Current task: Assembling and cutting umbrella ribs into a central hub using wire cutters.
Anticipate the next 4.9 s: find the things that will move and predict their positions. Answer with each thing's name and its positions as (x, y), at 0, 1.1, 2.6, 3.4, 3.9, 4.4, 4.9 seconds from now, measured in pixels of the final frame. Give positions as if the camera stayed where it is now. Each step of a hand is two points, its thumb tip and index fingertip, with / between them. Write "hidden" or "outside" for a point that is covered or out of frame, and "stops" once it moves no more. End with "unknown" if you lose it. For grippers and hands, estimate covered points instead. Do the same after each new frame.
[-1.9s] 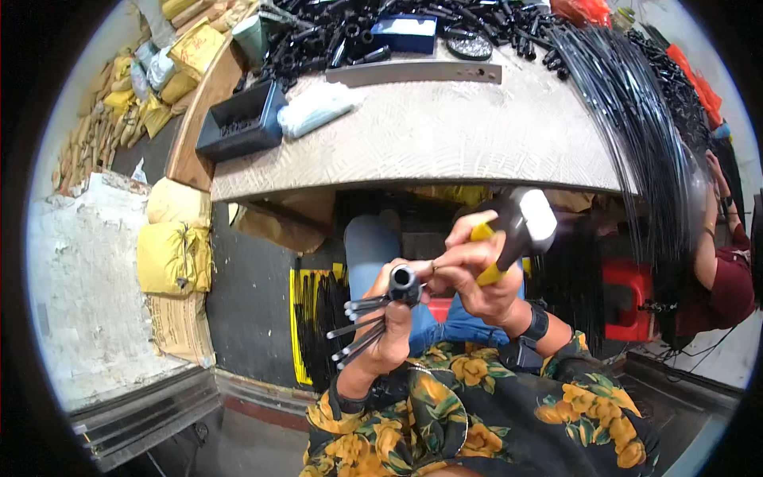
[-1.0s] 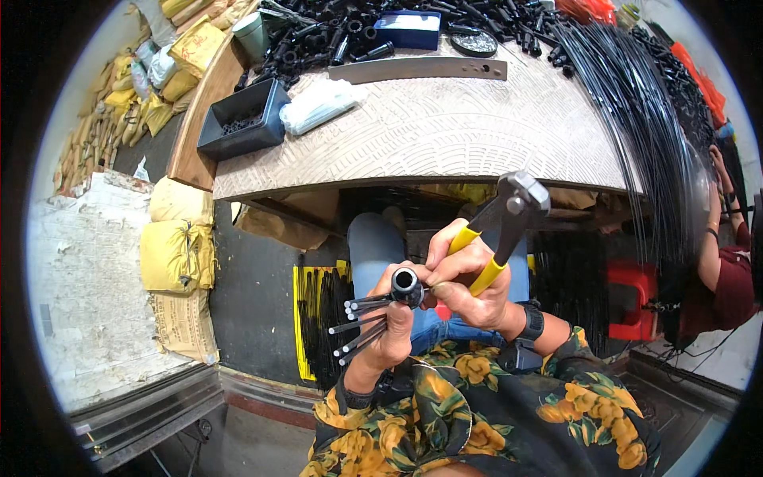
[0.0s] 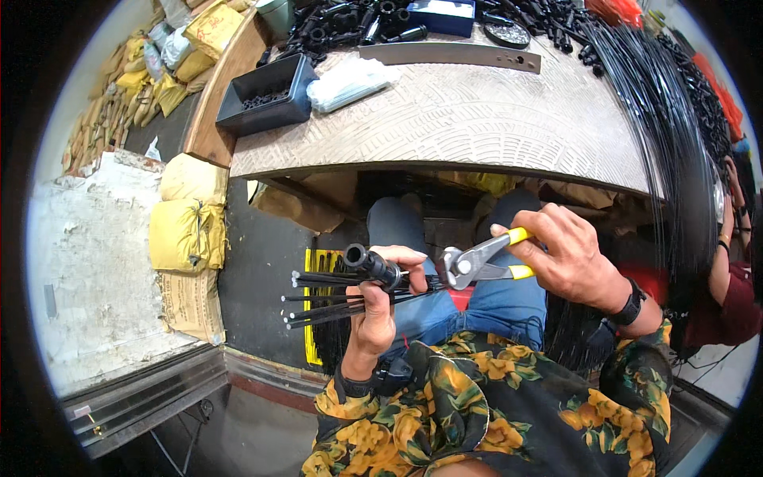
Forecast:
yellow-handled wire cutters: (480, 261) (485, 272) (534, 105) stops
black umbrella rib bundle with hub: (355, 292) (359, 296) (479, 240) (442, 256) (386, 226) (407, 198) (561, 190)
small black plastic hub cap: hidden hidden hidden hidden hidden (399, 94) (581, 160)
left hand: (361, 293)/(412, 258) (372, 305)/(420, 259) (462, 258)/(443, 205) (446, 276)/(455, 243) (404, 244)/(413, 214) (424, 208)/(412, 176) (575, 202)/(569, 172)
right hand: (526, 251)/(506, 236) (534, 289)/(513, 272) (452, 246)/(463, 247) (474, 257)/(467, 246) (325, 65)/(327, 65) (406, 92)/(390, 81) (592, 159)/(582, 150)

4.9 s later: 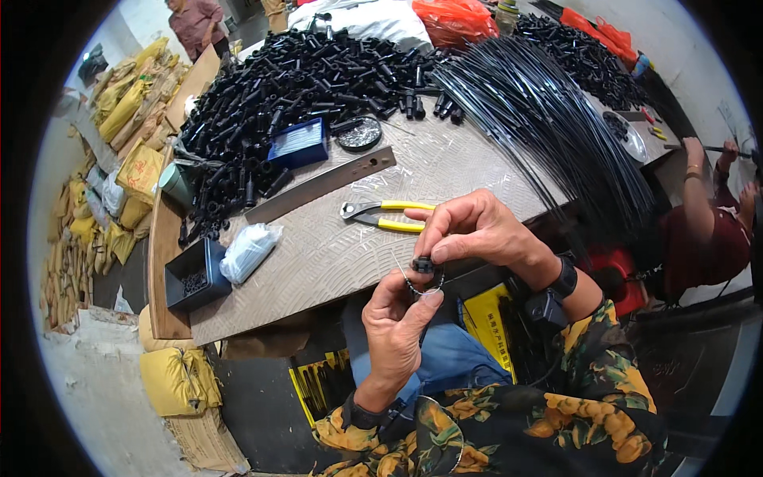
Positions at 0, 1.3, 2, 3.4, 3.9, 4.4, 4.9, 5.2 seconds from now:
black umbrella rib bundle with hub: (420, 295) (397, 291) (393, 313) (319, 410) (311, 371) (319, 401) (331, 407) (335, 403)
small black plastic hub cap: (423, 265) (401, 264) (385, 285) (310, 402) (299, 366) (297, 419) (311, 416) (322, 407)
left hand: (437, 298)/(422, 275) (405, 291)/(397, 268) (396, 305)/(379, 273) (304, 414)/(309, 393) (300, 373)/(288, 357) (308, 420)/(289, 391) (337, 412)/(315, 398) (355, 407)/(331, 393)
right hand: (433, 258)/(423, 253) (412, 285)/(410, 256) (410, 301)/(392, 278) (331, 401)/(324, 379) (315, 380)/(303, 361) (342, 405)/(335, 390) (349, 401)/(336, 397) (353, 391)/(341, 387)

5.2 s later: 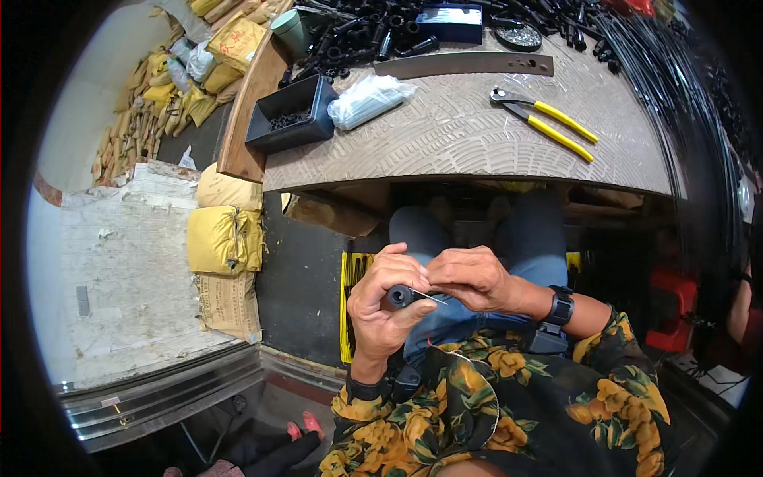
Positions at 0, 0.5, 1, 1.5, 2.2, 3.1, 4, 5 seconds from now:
yellow-handled wire cutters: (540, 119) (516, 107) (483, 224) (477, 246) (499, 304) (488, 303) (466, 236) (502, 20)
black umbrella rib bundle with hub: (412, 297) (411, 284) (414, 275) (412, 265) (437, 312) (429, 305) (409, 257) (396, 242)
small black plastic hub cap: (399, 296) (396, 277) (404, 266) (402, 257) (428, 308) (421, 301) (396, 246) (387, 234)
left hand: (440, 308)/(417, 282) (375, 293)/(429, 264) (386, 281)/(432, 265) (390, 266)/(427, 251) (454, 355)/(465, 281) (453, 334)/(459, 275) (384, 258)/(416, 218) (369, 240)/(423, 224)
right hand: (433, 291)/(424, 281) (525, 130)/(542, 115) (503, 200)/(467, 181) (500, 229)/(487, 214) (542, 329)/(511, 302) (546, 320)/(498, 281) (491, 251)/(496, 235) (500, 63)/(503, 67)

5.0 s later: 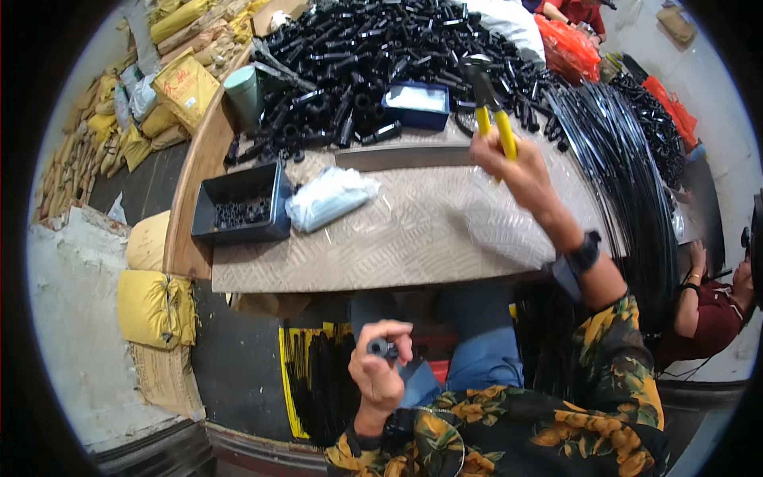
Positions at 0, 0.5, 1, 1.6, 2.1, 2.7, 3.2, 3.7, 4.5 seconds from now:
yellow-handled wire cutters: (490, 107) (515, 326) (485, 353) (450, 370) (447, 361) (444, 362) (482, 380) (534, 210) (544, 206)
black umbrella rib bundle with hub: (389, 355) (444, 391) (436, 398) (396, 396) (401, 395) (407, 392) (415, 406) outside hidden
small black plastic hub cap: (378, 348) (439, 386) (425, 395) (385, 391) (393, 392) (399, 389) (408, 404) hidden hidden
left hand: (369, 363)/(407, 329) (435, 411)/(452, 369) (435, 420)/(433, 374) (369, 416)/(402, 374) (385, 414)/(412, 363) (395, 410)/(408, 346) (402, 429)/(429, 382) outside/(178, 474) (325, 331)/(318, 323)
right hand: (481, 154)/(482, 157) (461, 384)/(458, 370) (453, 397)/(445, 382) (458, 372)/(453, 359) (490, 338)/(470, 316) (493, 350)/(487, 340) (539, 377)/(516, 371) (531, 237)/(535, 207) (605, 201)/(618, 190)

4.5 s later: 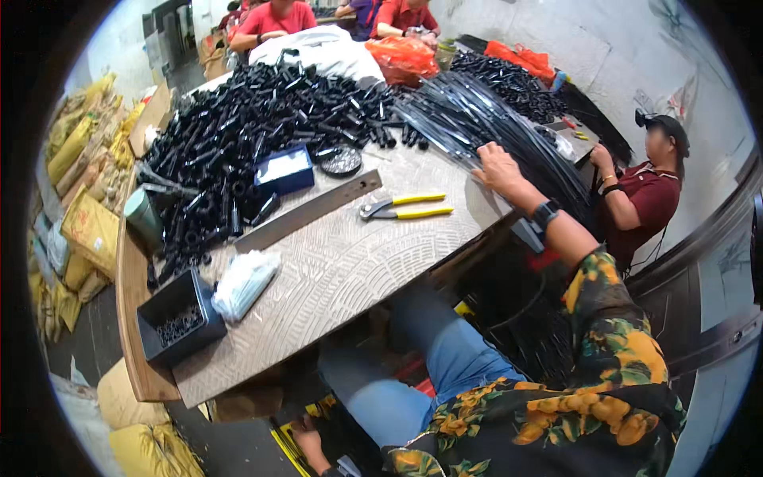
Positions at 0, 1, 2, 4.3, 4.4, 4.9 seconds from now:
bunch of black umbrella ribs: hidden hidden hidden (293, 404) (331, 350) (404, 333)
left hand: (308, 415)/(299, 411) (370, 408)/(361, 411) (373, 414)/(368, 419) unknown
right hand: (477, 173)/(483, 157) (485, 136)/(490, 124) (402, 118)/(389, 110) (372, 378)/(361, 375) (386, 356)/(371, 350) (451, 331)/(438, 347)

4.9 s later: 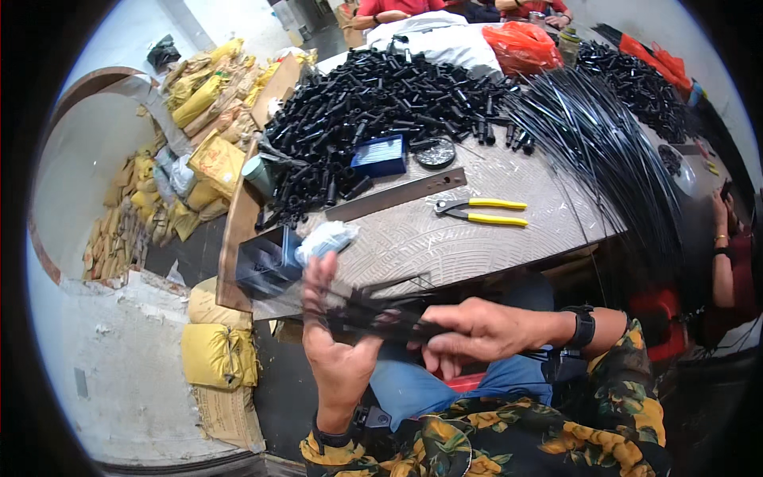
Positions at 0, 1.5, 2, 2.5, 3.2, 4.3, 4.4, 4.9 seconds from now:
bunch of black umbrella ribs: (393, 322) hidden (373, 269) (407, 288) (407, 265) (416, 280) (419, 286) (413, 290)
left hand: (384, 309)/(332, 264) (443, 282)/(448, 258) (387, 198)/(396, 177) (414, 326)/(402, 246) (424, 301)/(424, 259) (426, 296)/(420, 251) (423, 289)/(422, 247) (400, 286)/(416, 250)
right hand: (435, 339)/(423, 346) (419, 289)/(405, 308) (415, 294)/(408, 297) (427, 322)/(419, 322) (398, 162)/(404, 164) (404, 179)/(400, 177) (412, 178)/(407, 177) (430, 178)/(420, 177)

